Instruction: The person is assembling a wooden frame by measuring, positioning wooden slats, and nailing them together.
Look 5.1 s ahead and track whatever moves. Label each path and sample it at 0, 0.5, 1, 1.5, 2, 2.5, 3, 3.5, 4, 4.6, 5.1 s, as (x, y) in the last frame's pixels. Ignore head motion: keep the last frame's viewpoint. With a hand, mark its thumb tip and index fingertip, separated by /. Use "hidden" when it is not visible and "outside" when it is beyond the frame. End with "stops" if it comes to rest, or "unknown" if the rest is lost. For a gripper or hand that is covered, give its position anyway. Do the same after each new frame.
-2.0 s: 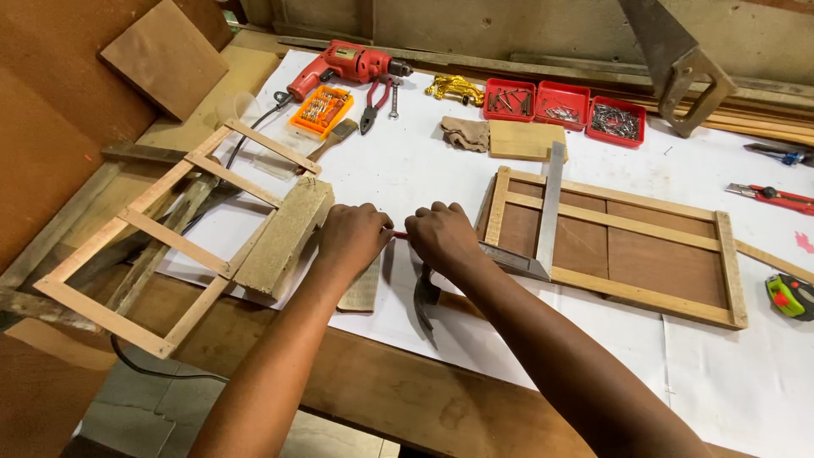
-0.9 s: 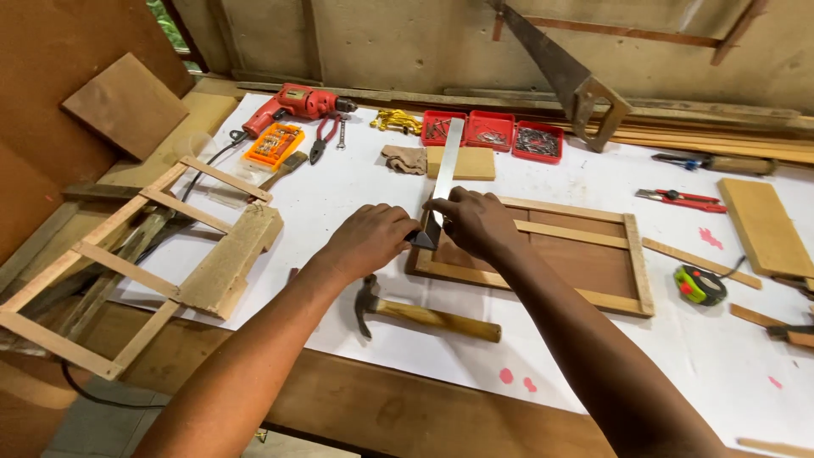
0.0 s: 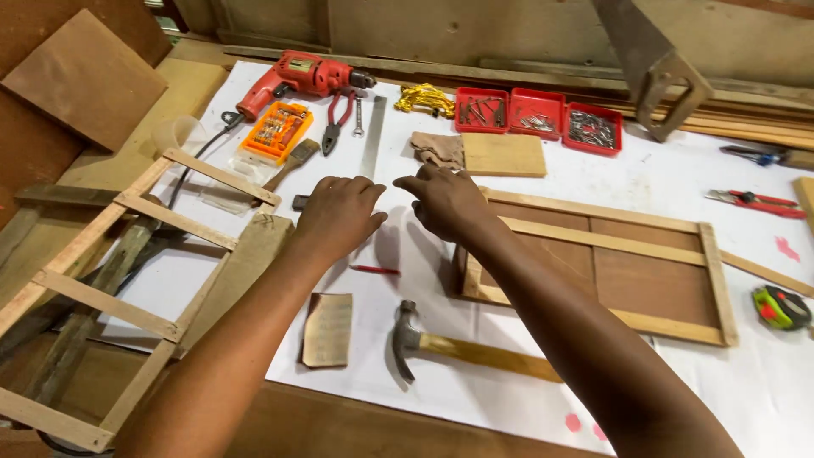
light wooden slat: (594, 239) (597, 235) (579, 235) (579, 233) (578, 236) (579, 236) (579, 237) (595, 232) stops
left hand: (383, 217)/(380, 190) (586, 248)/(581, 226) (691, 267)/(693, 244) (694, 256)/(686, 246) (693, 258)/(688, 246) (692, 259)/(689, 248) (692, 258)/(688, 242) (647, 176)/(643, 164) (582, 127)/(580, 130) (592, 120)/(584, 119) (576, 123)/(574, 117)
right hand: (417, 205)/(397, 184) (677, 256)/(670, 238) (713, 269)/(716, 260) (709, 268)/(712, 258) (703, 267)/(707, 256) (706, 267)/(708, 258) (713, 265)/(716, 255) (660, 170)/(660, 167) (612, 129)/(607, 127) (604, 125)/(607, 124) (601, 135)/(601, 132)

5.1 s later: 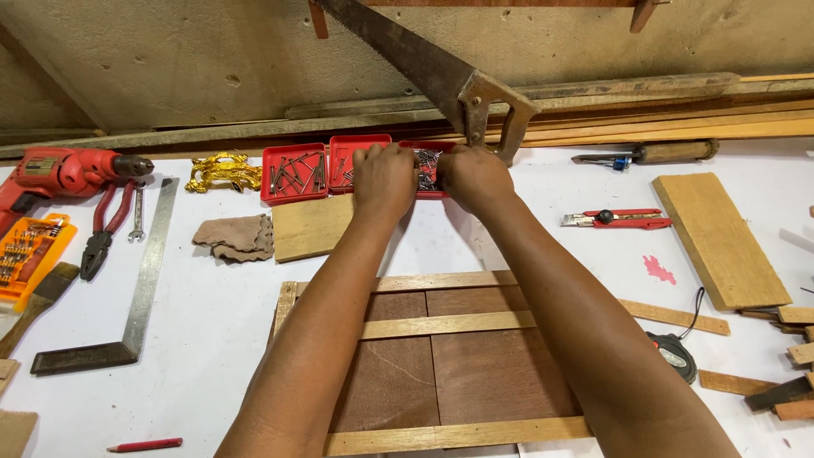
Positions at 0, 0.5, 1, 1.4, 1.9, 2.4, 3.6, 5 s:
light wooden slat: (430, 326) (430, 326) (430, 326) (428, 314) (420, 308) (423, 306) (418, 303) (445, 276)
small metal nail: hidden (444, 156) (587, 275) (597, 293) (577, 302) (582, 306) (574, 304) (576, 290)
left hand: (413, 170)/(411, 162) (452, 181)/(441, 169) (597, 290)/(582, 277) (594, 326)/(581, 298) (586, 331)/(572, 300) (589, 331)/(573, 300) (584, 332)/(568, 303) (169, 444)/(164, 421)
right hand: (444, 178)/(445, 173) (450, 152)/(449, 154) (600, 276)/(595, 267) (608, 302)/(608, 299) (591, 300)/(591, 296) (589, 303)/(587, 292) (584, 307)/(582, 288) outside/(181, 445)

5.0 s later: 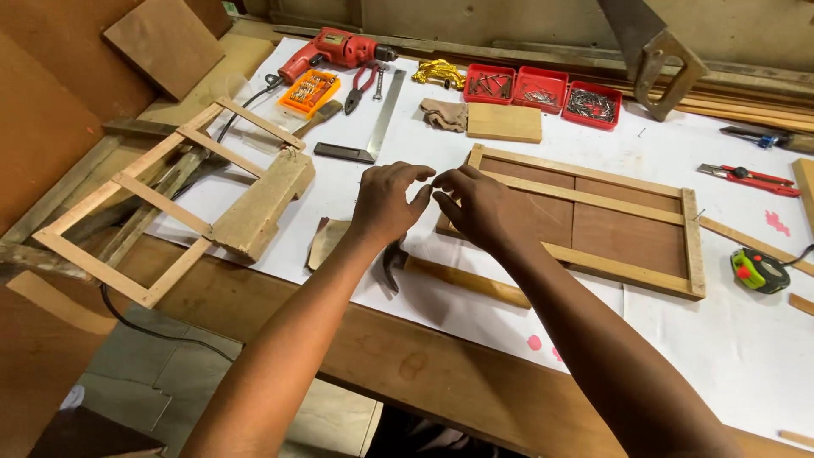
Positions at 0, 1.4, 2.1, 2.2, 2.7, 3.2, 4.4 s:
light wooden slat: (576, 196) (576, 196) (557, 190) stops
claw hammer with wooden handle: (452, 276) (590, 214) (772, 216) (770, 213) (750, 210) (745, 209) (738, 220)
left hand: (427, 189)/(431, 174) (554, 152)/(553, 152) (695, 219)/(701, 198) (698, 214)/(704, 199) (702, 213)/(694, 211) stops
right hand: (437, 198)/(439, 187) (564, 203)/(565, 191) (773, 211)/(781, 218) (771, 208)/(776, 219) (753, 206)/(758, 213) (751, 211)/(753, 213) (751, 220)/(752, 223)

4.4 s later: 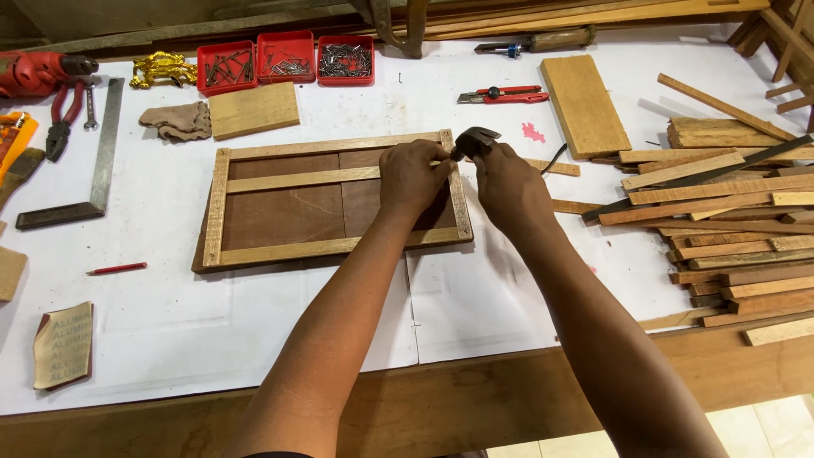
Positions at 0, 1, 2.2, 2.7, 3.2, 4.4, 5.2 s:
light wooden slat: (336, 176) (337, 175) (367, 161) (367, 161) (368, 166) (350, 169) (333, 169)
claw hammer with wooden handle: (488, 153) (493, 161) (347, 195) (248, 317) (225, 317) stops
left hand: (454, 163)/(448, 162) (442, 167)/(442, 153) (306, 195)/(306, 162) (126, 301)/(144, 294) (219, 181)/(216, 180) (202, 178)/(198, 173) (160, 207)/(164, 191)
right hand: (482, 158)/(489, 158) (476, 165)/(472, 159) (327, 197)/(320, 159) (160, 340)/(136, 317) (241, 196)/(236, 172) (216, 186)/(215, 161) (170, 235)/(168, 217)

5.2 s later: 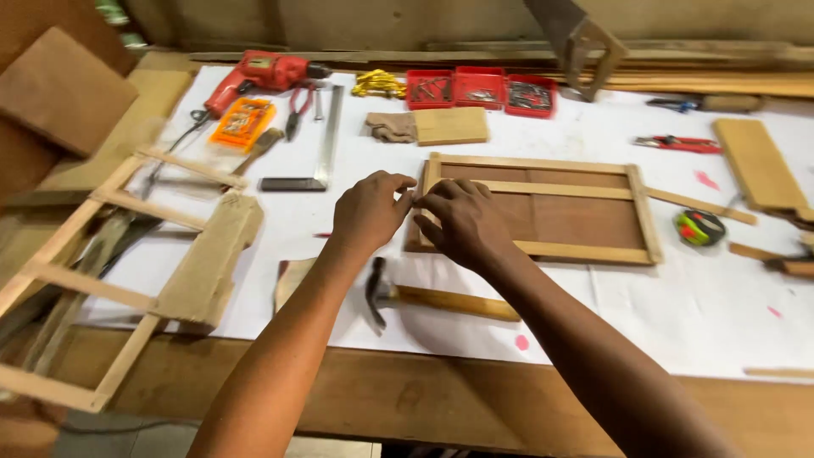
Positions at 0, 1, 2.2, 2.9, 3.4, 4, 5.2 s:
green and black tape measure: (700, 228) (728, 210) (523, 181) (519, 186) (566, 173) (714, 272) (726, 275)
left hand: (411, 196)/(411, 184) (730, 191)/(723, 178) (418, 182)/(419, 175) (418, 182)/(417, 175) (549, 158)/(548, 142) (727, 281)/(722, 265) (512, 90)/(512, 97)
right hand: (419, 221)/(419, 205) (709, 220)/(730, 190) (504, 190)/(513, 178) (502, 195)/(511, 180) (553, 191)/(563, 150) (716, 285)/(723, 253) (536, 100)/(536, 100)

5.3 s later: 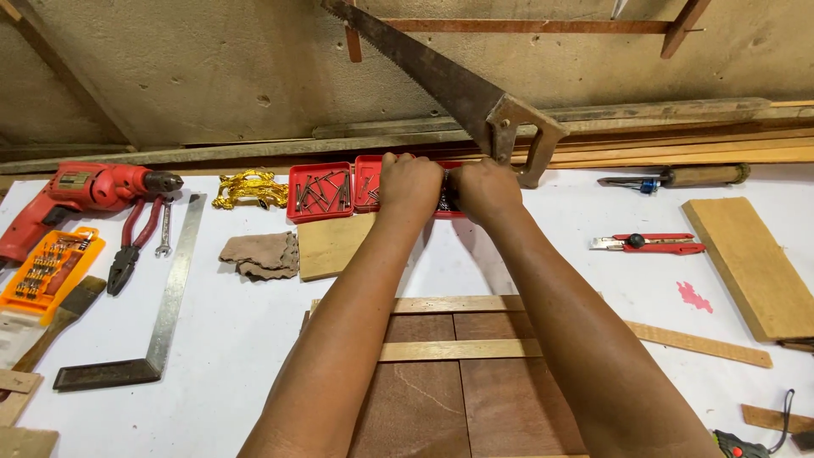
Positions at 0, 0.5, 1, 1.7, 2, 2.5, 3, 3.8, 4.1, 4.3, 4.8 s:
small metal nail: hidden hidden hidden (430, 204) (325, 302) (319, 326) (314, 347) (311, 354) (301, 351) stops
left hand: (427, 178)/(428, 184) (425, 178)/(428, 181) (428, 185)/(435, 188) (430, 214)/(422, 204) (315, 312)/(312, 295) (303, 353)/(294, 344) (309, 345)/(298, 343) (308, 344)/(302, 338) (303, 342)/(300, 338) stops
right hand: (457, 187)/(455, 185) (463, 185)/(461, 175) (457, 191)/(463, 186) (435, 208)/(436, 204) (337, 314)/(347, 306) (320, 349)/(332, 339) (320, 348)/(328, 339) (309, 350)/(318, 333) (302, 350)/(310, 332) (295, 358)/(302, 340) (299, 363)/(306, 331)

